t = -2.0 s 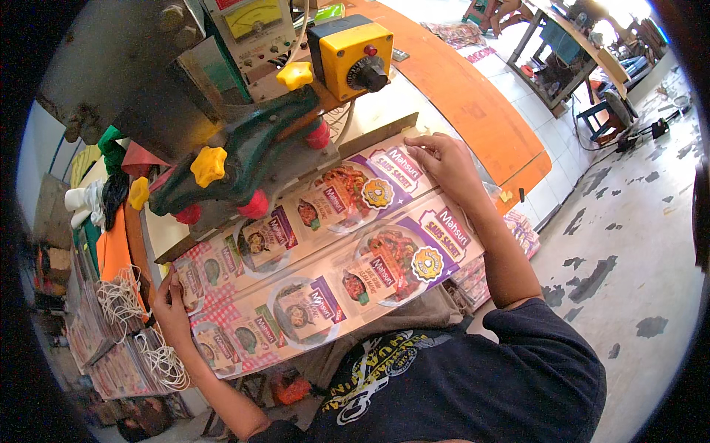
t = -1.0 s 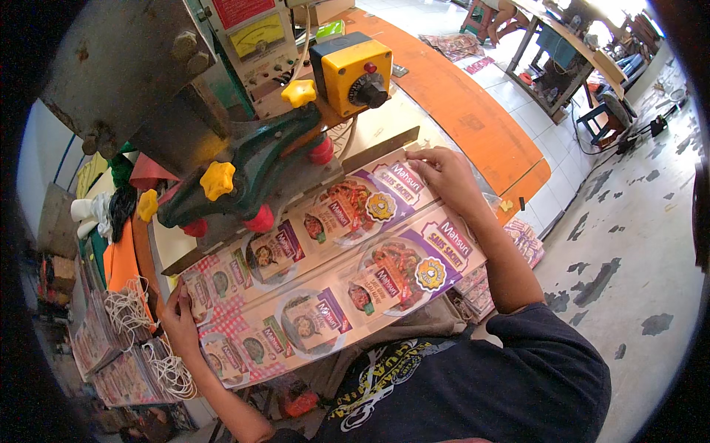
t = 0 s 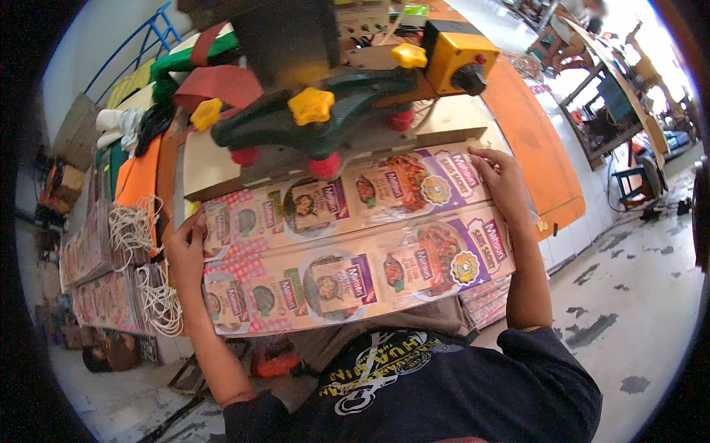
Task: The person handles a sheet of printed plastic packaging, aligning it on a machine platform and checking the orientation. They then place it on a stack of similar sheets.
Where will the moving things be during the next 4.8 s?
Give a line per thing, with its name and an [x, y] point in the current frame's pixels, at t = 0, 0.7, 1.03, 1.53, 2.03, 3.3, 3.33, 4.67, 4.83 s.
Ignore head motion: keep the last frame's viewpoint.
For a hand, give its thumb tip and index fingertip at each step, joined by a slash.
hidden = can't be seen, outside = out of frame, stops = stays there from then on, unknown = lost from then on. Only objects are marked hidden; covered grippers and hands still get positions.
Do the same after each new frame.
left hand: [201, 218]/[198, 209] [203, 227]/[204, 215] [197, 278]/[194, 269] [204, 289]/[205, 292] [204, 292]/[201, 290] [202, 247]/[202, 231] [202, 247]/[202, 231] [211, 251]/[200, 236] [207, 252]/[197, 236]
right hand: [478, 160]/[476, 152] [494, 160]/[492, 142] [518, 202]/[519, 199] [504, 229]/[509, 222] [500, 231]/[508, 223] [474, 180]/[471, 165] [474, 180]/[471, 165] [484, 174]/[488, 179] [486, 173]/[490, 177]

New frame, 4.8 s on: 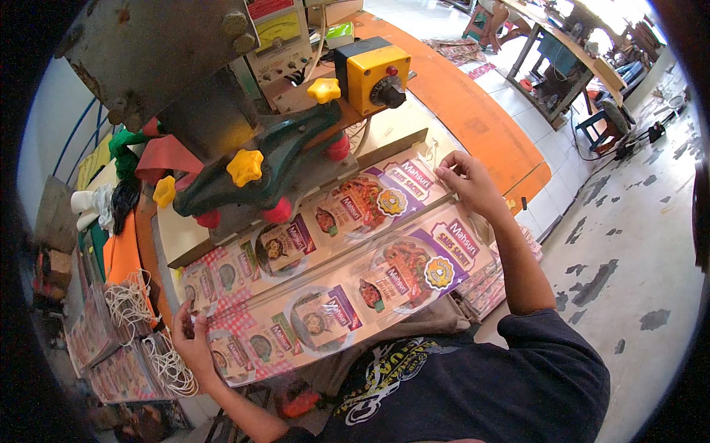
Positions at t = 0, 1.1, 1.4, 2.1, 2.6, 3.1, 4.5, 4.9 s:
right hand: [438, 171]/[444, 174] [437, 171]/[433, 159] [429, 169]/[427, 157] [462, 157]/[469, 157] [469, 141]/[466, 145] [435, 178]/[430, 163] stops

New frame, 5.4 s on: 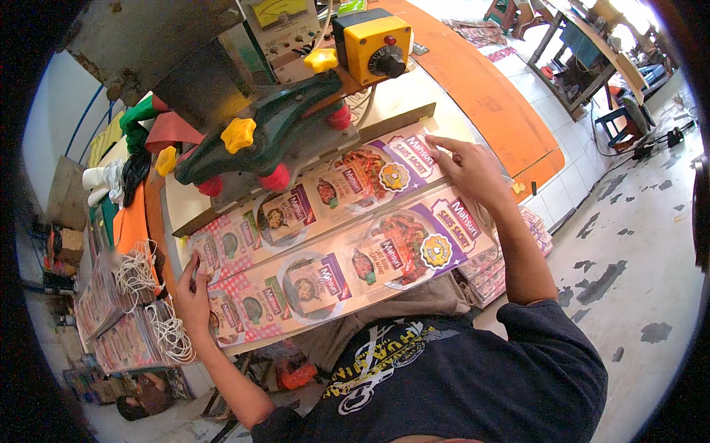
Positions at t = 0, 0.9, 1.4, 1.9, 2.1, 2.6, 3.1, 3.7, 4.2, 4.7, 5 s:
printed Mahsuri plastic packaging sheet: [313, 203] [310, 204] [309, 204] [310, 206] [311, 204] [310, 202] [310, 202] [308, 209] [346, 212] [424, 187] [439, 172]
left hand: [199, 268]/[194, 253] [201, 270]/[194, 254] [201, 269]/[194, 255] [200, 271]/[194, 256] [199, 270]/[193, 255] [196, 256]/[191, 242] [198, 254]/[190, 241] [188, 258]/[171, 245] [219, 299]/[214, 270] [292, 284]/[282, 250] [310, 282]/[299, 253]
right hand: [435, 155]/[432, 141] [435, 155]/[433, 141] [436, 156]/[433, 142] [435, 155]/[432, 142] [436, 155]/[433, 140] [428, 144]/[424, 133] [429, 140]/[426, 129] [452, 141]/[446, 119] [530, 114]/[533, 95] [344, 200]/[313, 144] [300, 223]/[291, 203]

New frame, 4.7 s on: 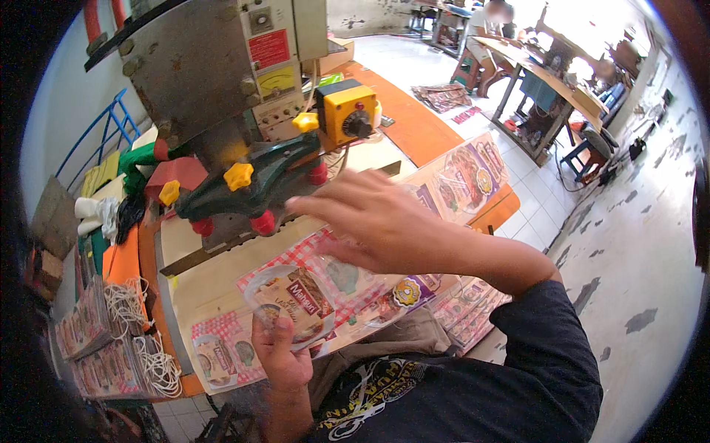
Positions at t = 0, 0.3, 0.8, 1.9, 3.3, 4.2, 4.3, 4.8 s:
printed Mahsuri plastic packaging sheet: [388, 238] [398, 224] [402, 219] [380, 218] stops
left hand: [280, 320]/[271, 294] [295, 320]/[285, 298] [304, 317]/[294, 295] [305, 307]/[295, 285] [318, 306]/[303, 283] [313, 303]/[300, 279] stops
right hand: [324, 245]/[301, 201] [290, 264]/[283, 247] [290, 265]/[291, 253] [286, 272]/[284, 259] [298, 285]/[290, 273] [272, 269]/[273, 252] [269, 282]/[269, 261] [282, 275]/[285, 261]

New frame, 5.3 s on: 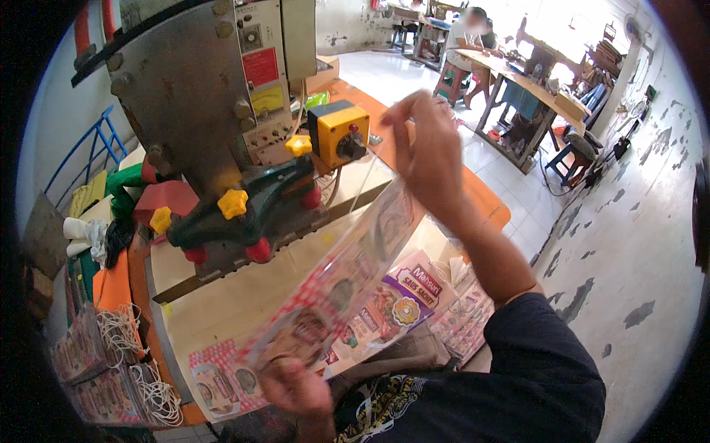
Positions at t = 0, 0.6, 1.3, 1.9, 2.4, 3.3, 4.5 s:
printed Mahsuri plastic packaging sheet: [355, 266] [308, 340] [306, 318] [327, 305] [337, 310] [264, 321] [282, 326]
thin clear plastic trim strip: [361, 188] [495, 153] hidden hidden hidden hidden hidden
left hand: [284, 366]/[261, 345] [152, 397]/[147, 380] [154, 388]/[145, 367] [175, 388]/[161, 366] [172, 393]/[169, 379] [133, 413]/[137, 405] [150, 410]/[142, 398]
right hand: [393, 117]/[404, 116] [535, 105]/[539, 105] [385, 242]/[381, 225] [361, 237]/[371, 226] [378, 215]/[387, 204] [515, 128]/[521, 132] [466, 153]/[458, 152]

